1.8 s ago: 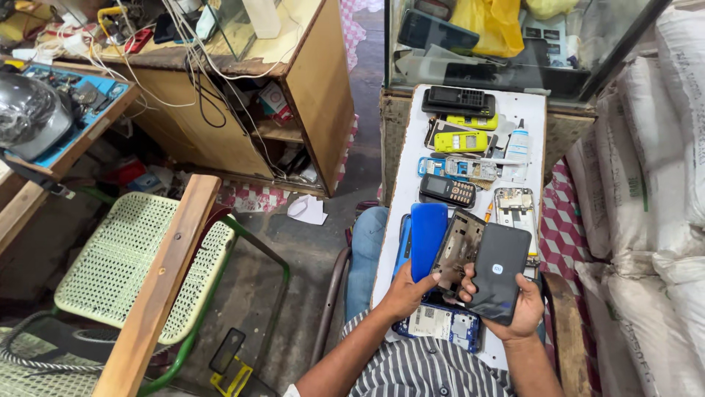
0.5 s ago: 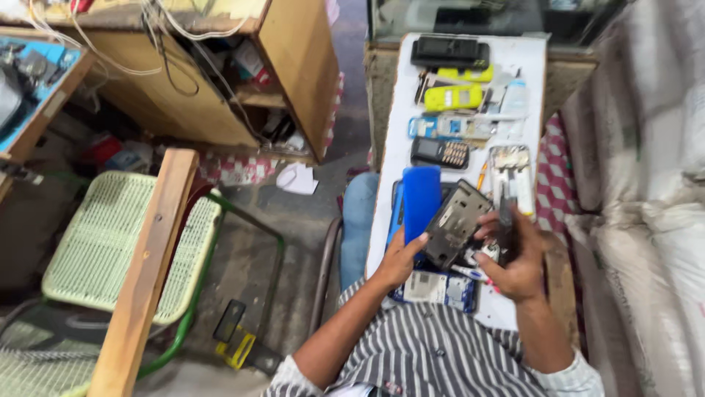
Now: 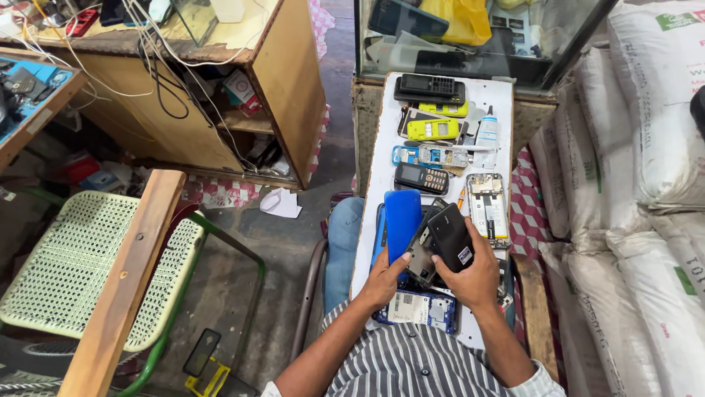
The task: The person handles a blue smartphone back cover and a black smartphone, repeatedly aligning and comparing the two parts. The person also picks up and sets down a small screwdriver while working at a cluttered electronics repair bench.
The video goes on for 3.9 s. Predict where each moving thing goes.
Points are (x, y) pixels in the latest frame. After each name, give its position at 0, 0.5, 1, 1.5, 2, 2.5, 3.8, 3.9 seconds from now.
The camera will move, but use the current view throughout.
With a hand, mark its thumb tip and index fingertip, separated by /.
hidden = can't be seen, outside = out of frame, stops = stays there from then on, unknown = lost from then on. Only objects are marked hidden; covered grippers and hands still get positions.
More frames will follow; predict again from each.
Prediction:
blue smartphone back cover: (403, 224) (402, 222) (403, 223) (405, 227) (408, 224) (401, 220) (372, 223) (390, 227)
black smartphone: (452, 238) (449, 237) (450, 236) (455, 237) (456, 239) (460, 241) (464, 271) (469, 272)
gray metal phone frame: (424, 245) (423, 245) (425, 242) (428, 243) (434, 247) (434, 242) (430, 230) (436, 236)
left hand: (407, 254)/(413, 237) (410, 260)/(413, 244) (411, 268)/(414, 250) (422, 271)/(420, 251) (421, 260)/(421, 247) (420, 254)/(416, 241) (408, 250)/(401, 245) (417, 259)/(413, 248)
right hand: (436, 258)/(468, 218) (436, 260)/(468, 220) (438, 258)/(467, 218) (441, 257)/(469, 218) (442, 260)/(472, 220) (444, 260)/(476, 221) (465, 288)/(451, 244) (468, 288)/(453, 245)

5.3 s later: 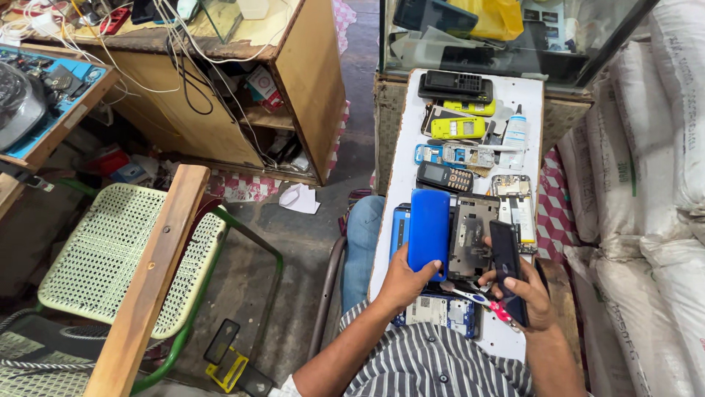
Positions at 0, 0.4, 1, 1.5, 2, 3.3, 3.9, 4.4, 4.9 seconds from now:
blue smartphone back cover: (428, 233) (430, 235) (427, 246) (431, 249) (432, 248) (426, 243) stops
black smartphone: (508, 270) (503, 268) (517, 270) (513, 264) (512, 263) (501, 243) (501, 244) (529, 248) (524, 252)
left hand: (439, 262)/(435, 250) (442, 267)/(410, 218) (433, 274)/(421, 237) (433, 271)/(416, 241) (423, 272)/(398, 234) (435, 295)/(408, 238) (443, 292)/(422, 235) (445, 290)/(417, 229) (440, 284)/(422, 230)
right hand: (507, 281)/(489, 245) (495, 283)/(488, 242) (521, 282)/(505, 235) (549, 256)/(496, 235) (545, 255)/(495, 236) (534, 239)/(484, 223) (532, 242)/(483, 223) (562, 270)/(514, 230) (550, 271)/(507, 237)

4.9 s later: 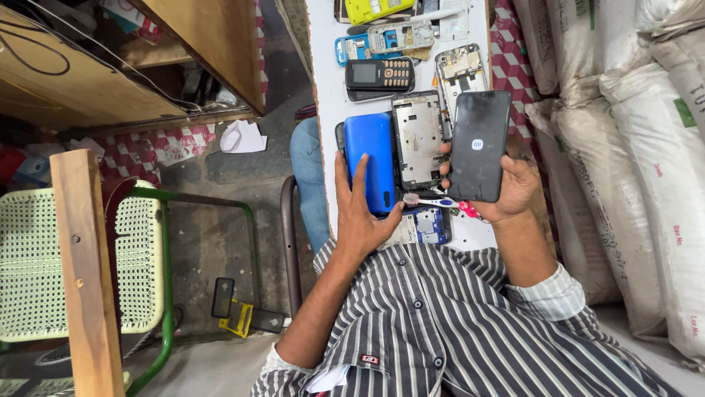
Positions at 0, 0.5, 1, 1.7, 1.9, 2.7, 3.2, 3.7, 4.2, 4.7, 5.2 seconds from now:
blue smartphone back cover: (370, 162) (368, 164) (369, 167) (369, 166) (369, 167) (365, 154) (379, 158) (376, 140) (386, 136) (382, 140) (379, 146)
black smartphone: (479, 146) (470, 155) (461, 154) (449, 156) stops
left hand: (398, 205)/(362, 155) (398, 205)/(362, 158) (397, 208)/(367, 162) (394, 217)/(361, 169) (392, 213)/(361, 168) (390, 200)/(359, 167) (396, 210)/(366, 170) (378, 192)/(366, 169) (367, 191)/(362, 167) (368, 194)/(361, 170) (369, 198)/(363, 175)
right hand: (509, 159)/(459, 132) (500, 163)/(453, 135) (483, 161)/(442, 140) (468, 165)/(429, 140) (469, 164)/(430, 138) (468, 166)/(429, 142) (466, 164)/(426, 143) (471, 147)/(424, 139) (469, 151)/(427, 137) (470, 152)/(430, 141) (472, 154)/(437, 141)

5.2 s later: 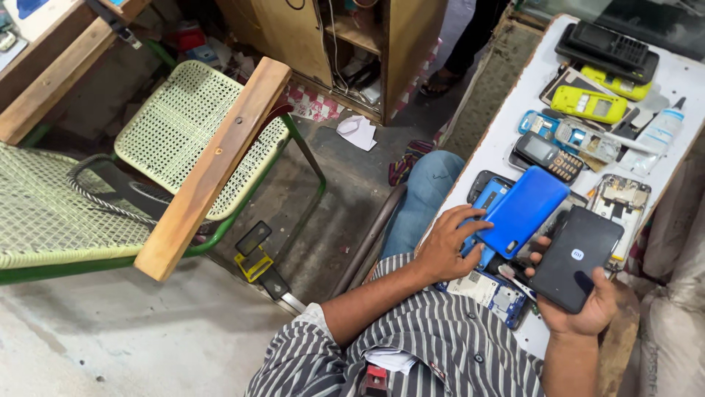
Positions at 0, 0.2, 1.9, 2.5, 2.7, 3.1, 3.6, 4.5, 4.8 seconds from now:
left hand: (480, 247)/(489, 225) (480, 248)/(489, 226) (484, 251)/(494, 228) (484, 251)/(494, 229) (484, 249)/(495, 228) (484, 250)/(495, 229) (483, 249)/(493, 228) (487, 256)/(495, 230) (491, 260)/(500, 231)
right hand: (601, 272)/(567, 241) (601, 270)/(567, 240) (598, 269)/(558, 237) (597, 269)/(556, 238) (597, 269)/(555, 238) (598, 269)/(555, 237) (594, 267)/(552, 238) (600, 269)/(555, 239) (606, 270)/(559, 239)

